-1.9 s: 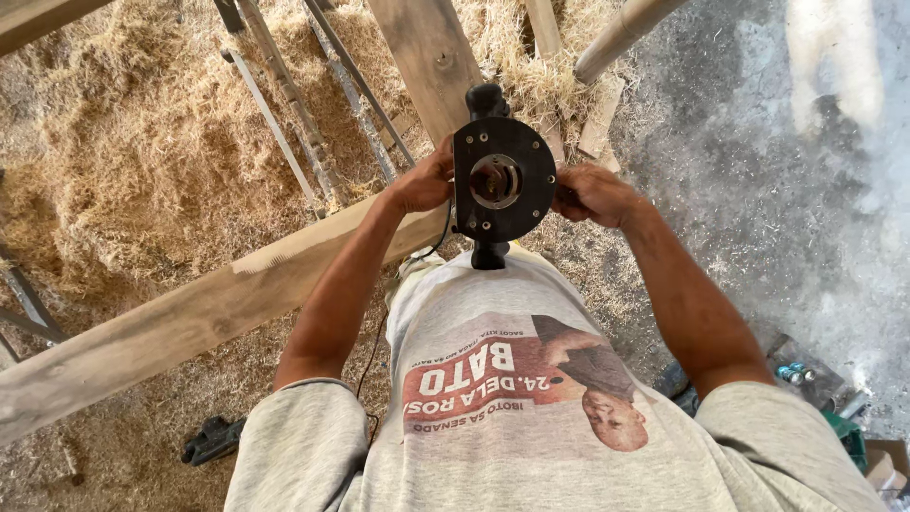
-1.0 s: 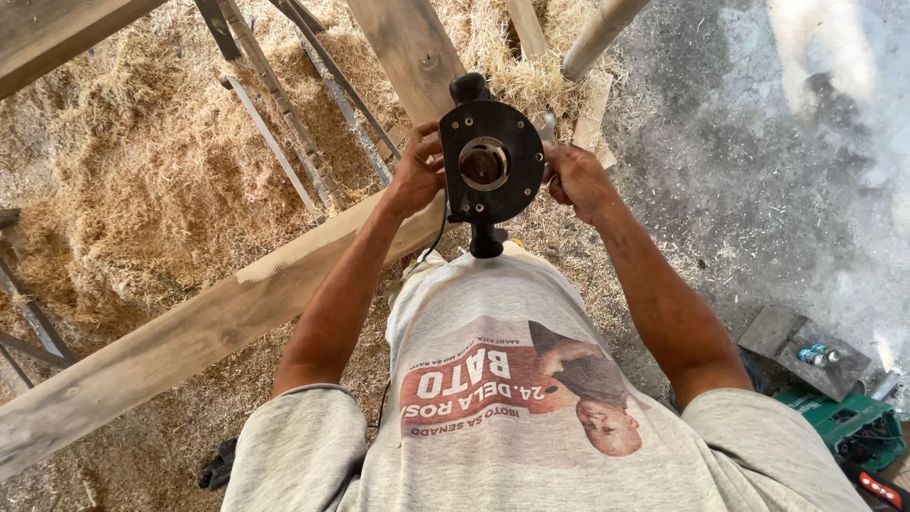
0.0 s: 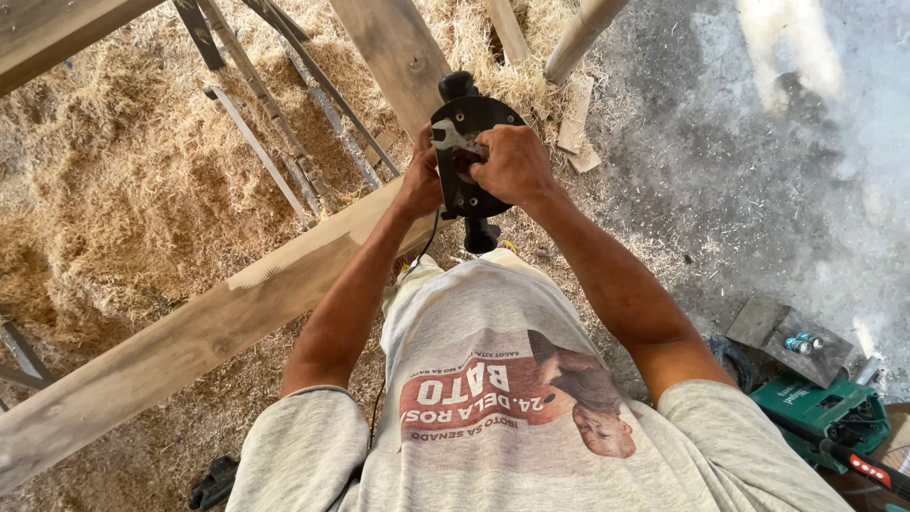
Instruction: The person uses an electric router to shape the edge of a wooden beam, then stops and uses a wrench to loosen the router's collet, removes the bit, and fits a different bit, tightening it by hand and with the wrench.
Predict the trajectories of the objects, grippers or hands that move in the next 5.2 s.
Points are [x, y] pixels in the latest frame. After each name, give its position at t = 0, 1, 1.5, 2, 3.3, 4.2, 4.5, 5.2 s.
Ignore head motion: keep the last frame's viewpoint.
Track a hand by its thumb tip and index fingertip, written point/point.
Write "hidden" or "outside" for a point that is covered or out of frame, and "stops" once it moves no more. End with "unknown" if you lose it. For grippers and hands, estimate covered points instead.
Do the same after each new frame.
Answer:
silver open-end wrench: [466, 145] [519, 131] [529, 137] [524, 138] [515, 130] [483, 172] [493, 165] hidden
small dark router bit: hidden [496, 145] [504, 146] [500, 146] [489, 144] [383, 207] [383, 209] [368, 221]
left hand: [474, 177]/[471, 152] [476, 179]/[474, 158] [446, 165]/[440, 156] [465, 177]/[466, 160] [474, 169]/[477, 143] [390, 207]/[384, 209] [391, 207]/[379, 214] [444, 183]/[437, 164]
right hand: [472, 169]/[476, 150] [504, 158]/[513, 134] [510, 165]/[522, 137] [506, 163]/[518, 135] [487, 162]/[497, 146] [469, 198]/[483, 168] [486, 183]/[492, 159] [512, 196]/[504, 200]

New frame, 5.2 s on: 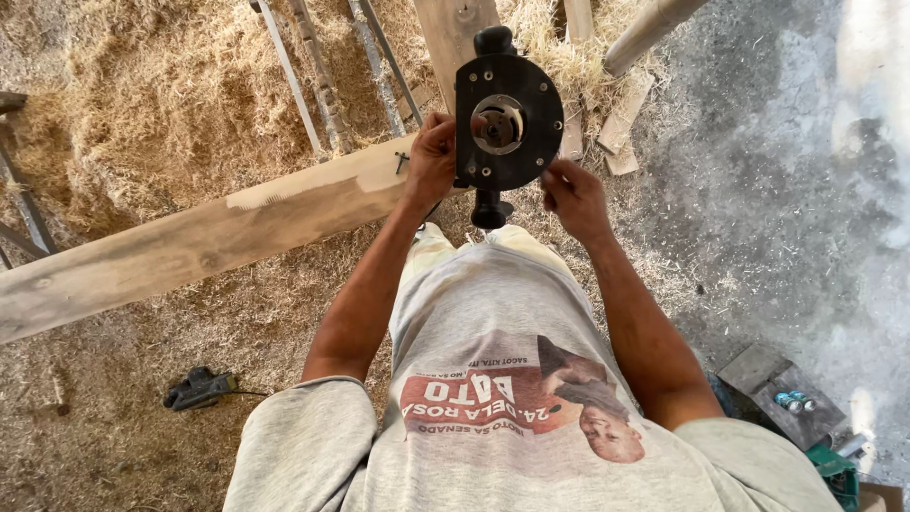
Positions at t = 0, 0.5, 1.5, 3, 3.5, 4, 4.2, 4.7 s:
silver open-end wrench: hidden hidden hidden [586, 123] [506, 85] [520, 101] [498, 118] [416, 144]
dark collet nut: hidden hidden hidden hidden hidden [402, 125] [412, 146] [390, 169]
left hand: [482, 144]/[480, 122] [468, 143]/[471, 134] [478, 155]/[469, 136] [493, 146]/[484, 124] [491, 139]/[482, 117] [392, 121]/[400, 114] [392, 138]/[410, 131] [373, 141]/[389, 126]
right hand: [549, 175]/[540, 177] [514, 157]/[511, 154] [531, 177]/[524, 175] [575, 147]/[572, 145] [520, 110]/[521, 109] [508, 114]/[512, 116] [470, 140]/[469, 131] [388, 159]/[388, 130]

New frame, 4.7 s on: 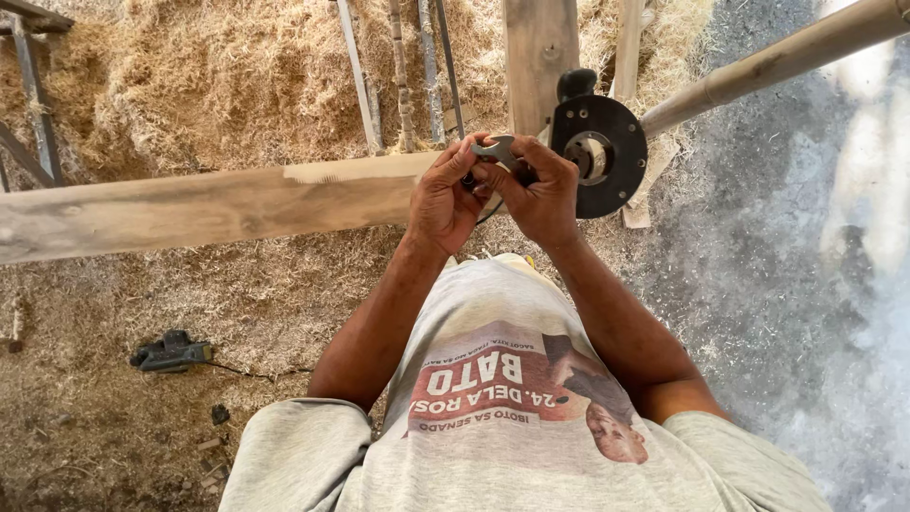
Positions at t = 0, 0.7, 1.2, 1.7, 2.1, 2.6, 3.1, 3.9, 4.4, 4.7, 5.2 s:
silver open-end wrench: [512, 159] [514, 171] [542, 172] [547, 174] [516, 143] [558, 117] [575, 149] [526, 191] [519, 185] [536, 198] [539, 217]
dark collet nut: [471, 176] [465, 144] [499, 185] [507, 205] [457, 180] [410, 149] hidden hidden [408, 172] stops
small black collet sleeve: hidden hidden hidden hidden hidden [502, 139] [521, 159] [487, 198] [480, 196] [493, 194] [502, 194]
left hand: [464, 147]/[479, 137] [460, 134]/[485, 139] [493, 143]/[513, 155] [500, 156]/[522, 168] [471, 132]/[492, 142] [428, 158]/[442, 138] [443, 154]/[446, 152] [436, 179]/[445, 158] [428, 185]/[418, 150] [469, 169]/[482, 166] [490, 196]/[506, 183]
right hand: [482, 167]/[489, 141] [477, 161]/[492, 144] [511, 167]/[524, 150] [517, 171]/[526, 160] [486, 153]/[492, 132] [508, 151]/[508, 133] [529, 171]/[527, 155] [489, 207]/[493, 198] [482, 205]/[487, 194] [493, 206]/[506, 198] [507, 208]/[521, 205]

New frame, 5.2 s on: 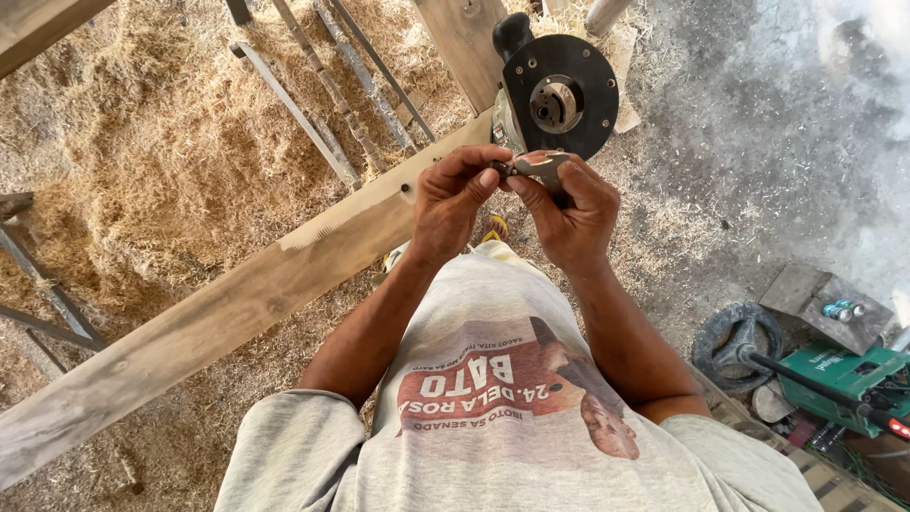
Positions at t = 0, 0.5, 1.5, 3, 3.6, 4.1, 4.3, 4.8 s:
silver open-end wrench: [549, 174] [556, 182] [552, 254] [615, 234] [542, 108] [524, 103] [486, 114] [558, 141]
small black collet sleeve: [502, 168] [509, 172] [538, 183] [537, 169] [428, 119] [438, 123] [451, 131] [465, 148]
left hand: [491, 175]/[501, 155] [501, 183]/[508, 162] [522, 194]/[526, 166] [532, 185]/[530, 164] [412, 122]/[421, 106] [424, 132]/[430, 117] [437, 143]/[442, 125] [452, 156]/[456, 141]
right hand: [514, 180]/[526, 170] [529, 177]/[535, 178] [551, 189]/[563, 191] [566, 193]/[564, 172] [542, 156]/[532, 133] [525, 168]/[527, 139] [519, 169]/[516, 154] [530, 187]/[533, 173]

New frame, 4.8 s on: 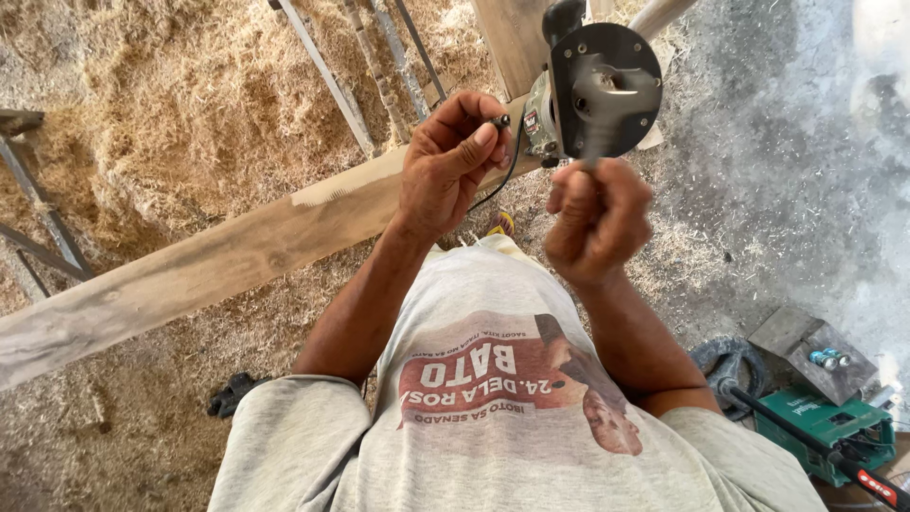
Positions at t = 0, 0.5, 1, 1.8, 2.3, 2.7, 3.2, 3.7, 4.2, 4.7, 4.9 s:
silver open-end wrench: [600, 128] [551, 112] [512, 115] [627, 109] [574, 129] [554, 232] [555, 268] [565, 268] [583, 228] [558, 227] [557, 219]
small black collet sleeve: [500, 122] [500, 131] [500, 134] [531, 149] [539, 150] [536, 167] [559, 186] [556, 171] [524, 135] [528, 130] [531, 134]
left hand: [486, 128]/[493, 114] [490, 138]/[496, 125] [500, 145]/[496, 124] [526, 158]/[514, 133] [534, 160]/[531, 146] [536, 172]/[539, 149] [550, 188]/[559, 167] [549, 176]/[551, 134] [510, 146]/[517, 104] [507, 133]/[513, 113] [513, 138]/[515, 117]
right hand: [562, 174]/[568, 159] [568, 179]/[576, 162] [556, 185]/[560, 169] [584, 177]/[589, 147] [565, 162]/[571, 144] [546, 165]/[556, 151] [565, 183]/[578, 179] [578, 174]/[594, 173] [572, 147]/[602, 147] [547, 158]/[558, 141] [544, 155]/[557, 138]

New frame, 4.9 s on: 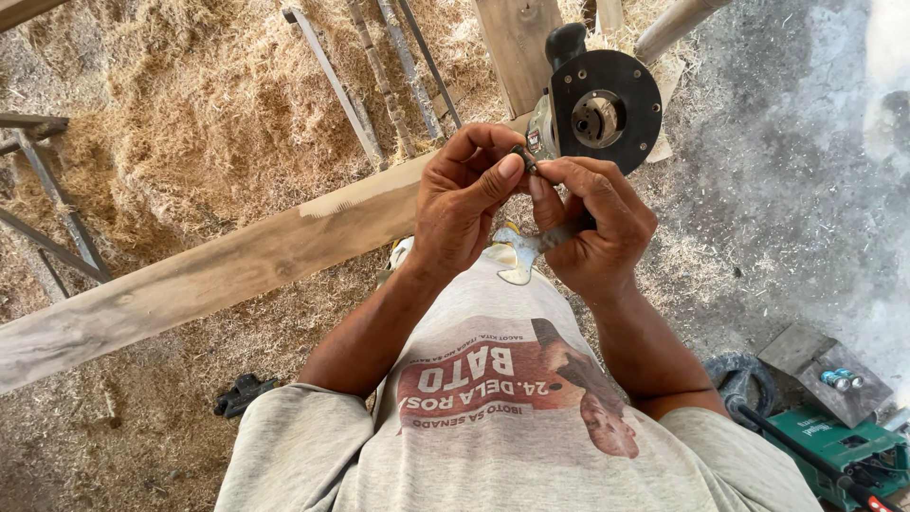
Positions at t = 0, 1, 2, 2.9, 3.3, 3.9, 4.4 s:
silver open-end wrench: [547, 239] [624, 172] [589, 148] [546, 160] [509, 156] [539, 168] [507, 118]
small black collet sleeve: [525, 159] [528, 182] [508, 142] [516, 155] hidden hidden hidden
left hand: [508, 162]/[510, 142] [523, 189]/[517, 170] [492, 146]/[496, 131] [495, 155]/[495, 140] [495, 160]/[491, 149] [513, 166]/[521, 178] [488, 145]/[490, 128]
right hand: [536, 178]/[548, 164] [555, 193]/[546, 181] [597, 221]/[613, 180] [593, 237]/[592, 224] [556, 217]/[553, 184] [530, 185]/[541, 165] [491, 150]/[492, 158]

